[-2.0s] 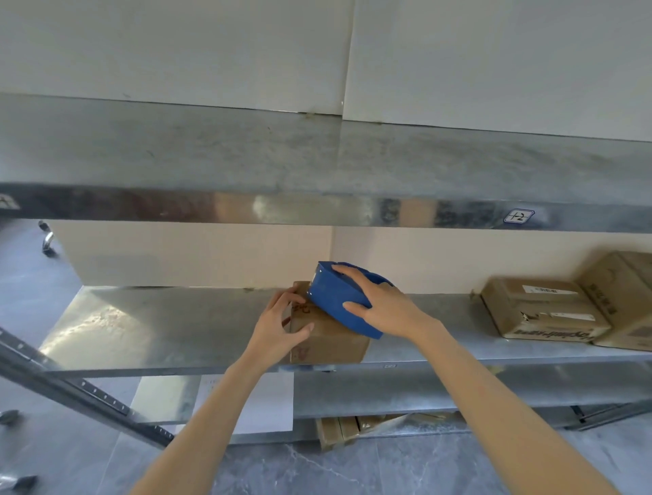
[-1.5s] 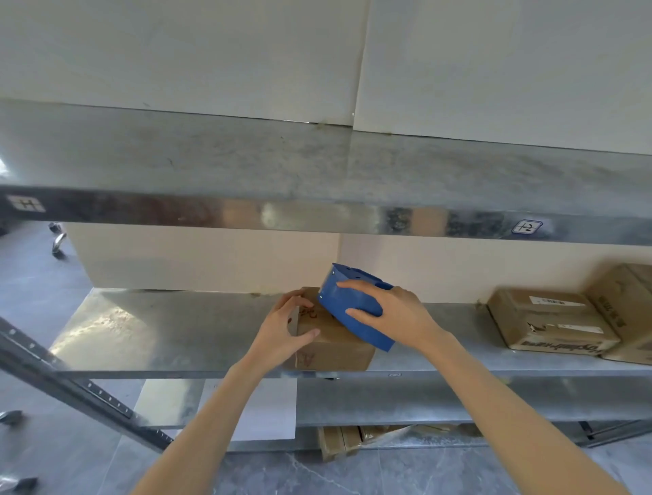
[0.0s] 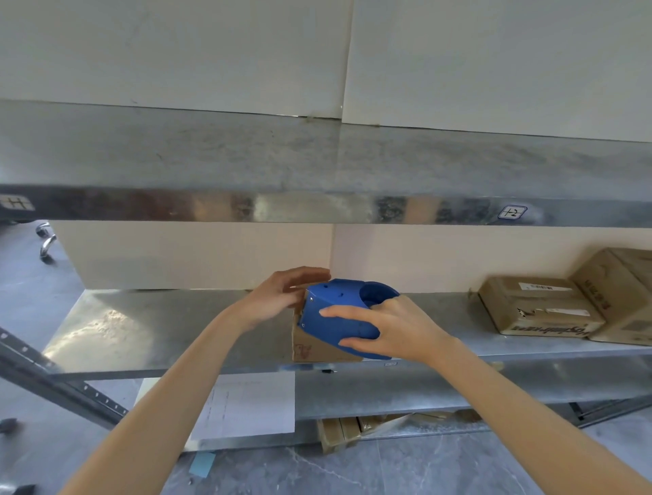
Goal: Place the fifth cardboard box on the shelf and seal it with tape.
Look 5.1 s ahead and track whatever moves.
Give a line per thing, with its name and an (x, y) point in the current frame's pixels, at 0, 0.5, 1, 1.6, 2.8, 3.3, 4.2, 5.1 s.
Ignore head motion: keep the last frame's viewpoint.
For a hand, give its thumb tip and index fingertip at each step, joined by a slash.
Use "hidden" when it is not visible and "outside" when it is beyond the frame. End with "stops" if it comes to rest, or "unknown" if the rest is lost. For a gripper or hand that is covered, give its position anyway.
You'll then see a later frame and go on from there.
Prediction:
blue tape dispenser: (348, 317) (341, 321) (334, 321) (338, 311) (330, 313) (359, 301) (372, 293) (434, 300)
left hand: (309, 293)/(327, 273) (307, 302)/(325, 296) (307, 306)/(321, 298) (320, 323)/(315, 297) (300, 295)/(298, 289) (324, 286)/(326, 285) (300, 281)/(302, 275) (312, 325)/(291, 302)
right hand: (341, 328)/(325, 297) (336, 332)/(321, 302) (331, 335)/(314, 306) (337, 316)/(333, 281) (329, 323)/(323, 287) (356, 321)/(340, 282) (372, 306)/(350, 275) (426, 308)/(412, 279)

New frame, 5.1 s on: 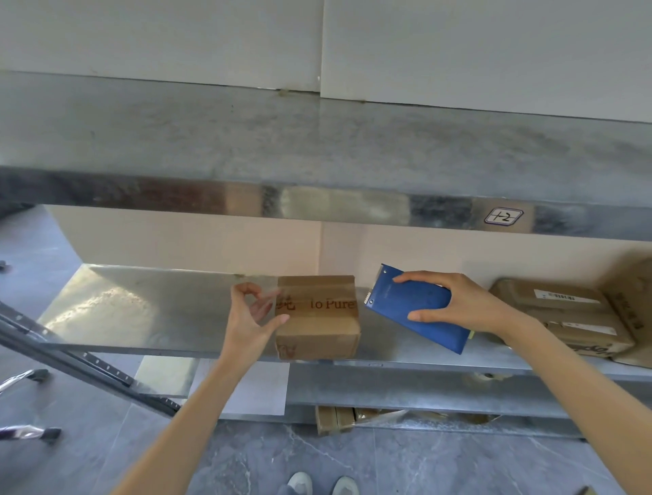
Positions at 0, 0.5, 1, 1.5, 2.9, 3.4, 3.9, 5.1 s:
blue tape dispenser: (419, 307) (416, 311) (409, 308) (408, 308) (408, 313) (406, 318) (421, 321) (412, 324)
left hand: (286, 320)/(264, 295) (282, 312)/(259, 289) (282, 311)/(256, 292) (265, 293)/(259, 294) (279, 283)/(277, 270) (328, 299)/(324, 276) stops
right hand: (408, 315)/(396, 281) (405, 314)/(392, 286) (398, 311)/(385, 285) (399, 310)/(384, 285) (399, 315)/(386, 289) (397, 320)/(384, 293) (416, 326)/(399, 299) (393, 322)/(380, 300)

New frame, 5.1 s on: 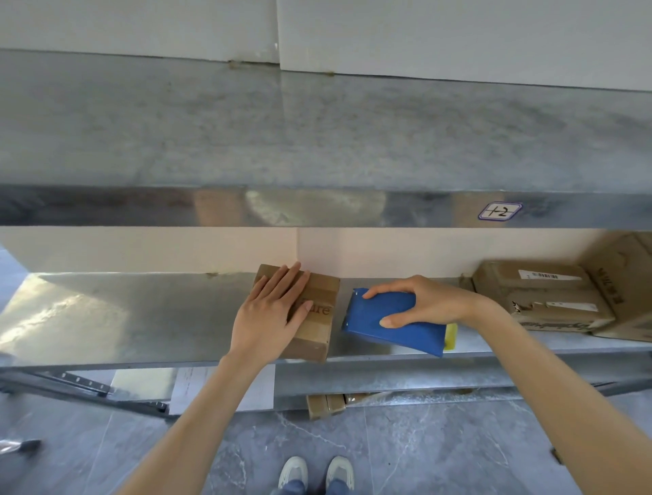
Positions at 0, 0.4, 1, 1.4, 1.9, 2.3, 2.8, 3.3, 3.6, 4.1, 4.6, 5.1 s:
small cardboard box with red lettering: (295, 311) (296, 312) (289, 309) (289, 309) (290, 308) (290, 309) (281, 310) (282, 310) (281, 311) (285, 310) (286, 312) (280, 304)
blue tape dispenser: (397, 320) (381, 314) (361, 295) (364, 298) (360, 299) (369, 297) stops
left hand: (308, 299)/(302, 270) (306, 299)/(304, 273) (304, 292)/(291, 271) (302, 294)/(289, 282) (297, 297)/(290, 277) (295, 304)/(288, 275) (278, 297)/(265, 261) (278, 300)/(267, 266) (278, 301)/(267, 267) (284, 308)/(279, 269) (287, 319)/(266, 270) (251, 299)/(219, 279)
right hand: (377, 320)/(363, 297) (354, 315)/(340, 293) (352, 300)/(350, 267) (344, 308)/(341, 275) (346, 294)/(348, 264) (309, 282)/(311, 260) (290, 291)/(283, 267) (280, 314)/(268, 287) (281, 303)/(282, 265) (296, 289)/(296, 269) (314, 290)/(311, 262) (306, 295)/(312, 274)

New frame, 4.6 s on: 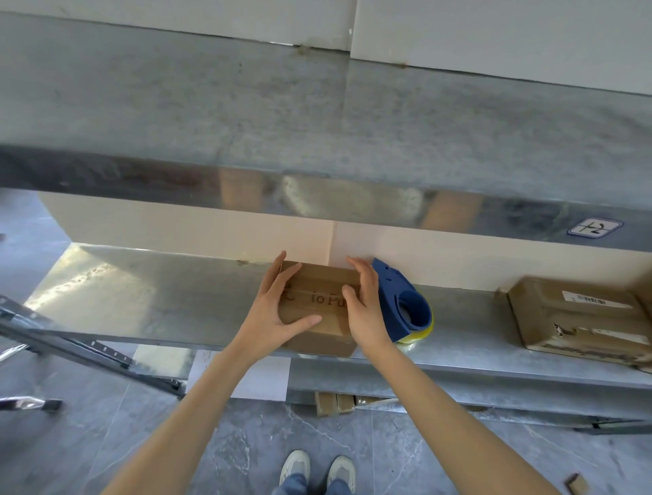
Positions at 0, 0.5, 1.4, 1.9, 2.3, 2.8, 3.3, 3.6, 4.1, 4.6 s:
blue tape dispenser: (401, 302) (401, 302) (384, 300) (390, 299) (391, 296) (393, 292) (394, 276) (342, 335) (328, 365) (334, 368)
left hand: (321, 315)/(301, 263) (285, 291)/(254, 268) (286, 293)/(268, 260) (274, 286)/(260, 262) (276, 291)/(259, 269) (280, 302)/(263, 278) (283, 297)/(276, 269) (274, 299)/(279, 278) (277, 320)/(298, 294) (280, 326)/(286, 326)
right hand: (347, 288)/(347, 259) (339, 292)/(347, 272) (386, 297)/(388, 279) (380, 316)/(385, 279) (388, 313)/(381, 265) (385, 295)/(387, 257) (386, 279)/(393, 245) (336, 345)/(313, 305) (321, 382)/(290, 343) (327, 383)/(295, 345)

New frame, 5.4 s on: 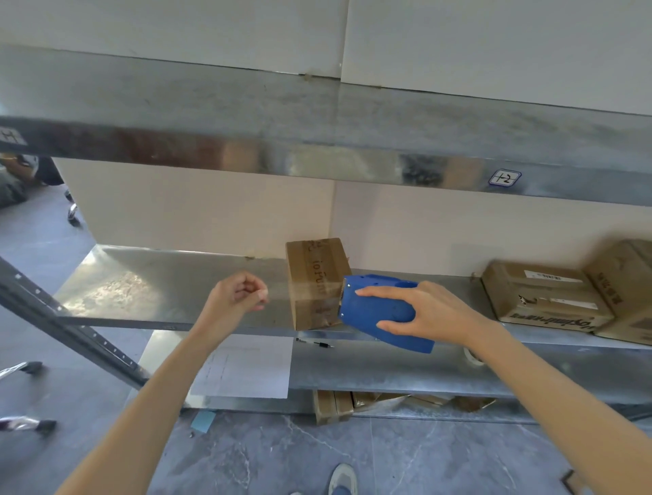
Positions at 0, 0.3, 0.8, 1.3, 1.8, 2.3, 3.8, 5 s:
blue tape dispenser: (387, 311) (397, 316) (397, 314) (396, 311) (396, 306) (396, 305) (382, 312) (402, 310)
left hand: (265, 294)/(264, 294) (285, 299)/(282, 287) (285, 298)/(287, 276) (292, 301)/(298, 278) (293, 292)/(297, 282) (301, 310)/(297, 283) (296, 313)/(284, 273) (299, 311)/(288, 272)
right hand: (379, 318)/(357, 290) (388, 321)/(367, 292) (388, 319)/(369, 291) (386, 318)/(365, 288) (388, 311)/(368, 281) (388, 310)/(369, 280) (378, 322)/(355, 295) (392, 313)/(374, 285)

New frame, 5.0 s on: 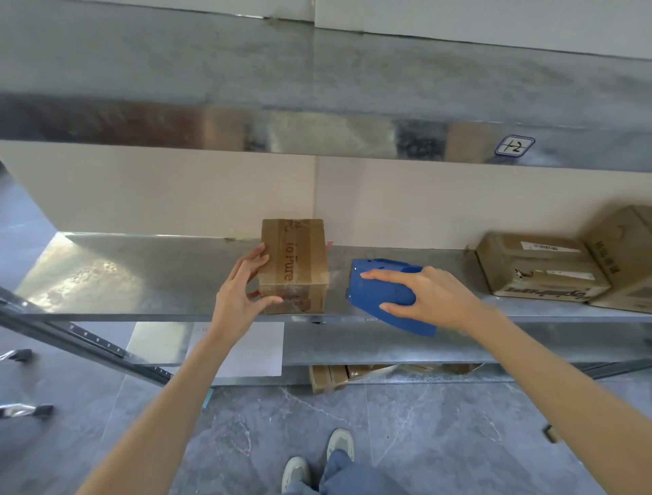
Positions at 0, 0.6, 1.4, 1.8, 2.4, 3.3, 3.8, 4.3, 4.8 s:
blue tape dispenser: (392, 295) (375, 280) (365, 262) (368, 262) (376, 259) stops
left hand: (283, 298)/(268, 256) (284, 296)/(268, 256) (285, 295)/(268, 255) (280, 296)/(268, 254) (280, 287)/(271, 252) (281, 275)/(271, 255) (266, 274)/(273, 257) (261, 273)/(270, 256) (257, 273)/(269, 257)
right hand: (382, 297)/(362, 268) (353, 308)/(340, 272) (352, 267)/(354, 234) (354, 280)/(359, 235) (310, 286)/(308, 246) (304, 276)/(310, 254) (323, 264)/(311, 250) (325, 263)/(311, 249) (329, 259)/(316, 246)

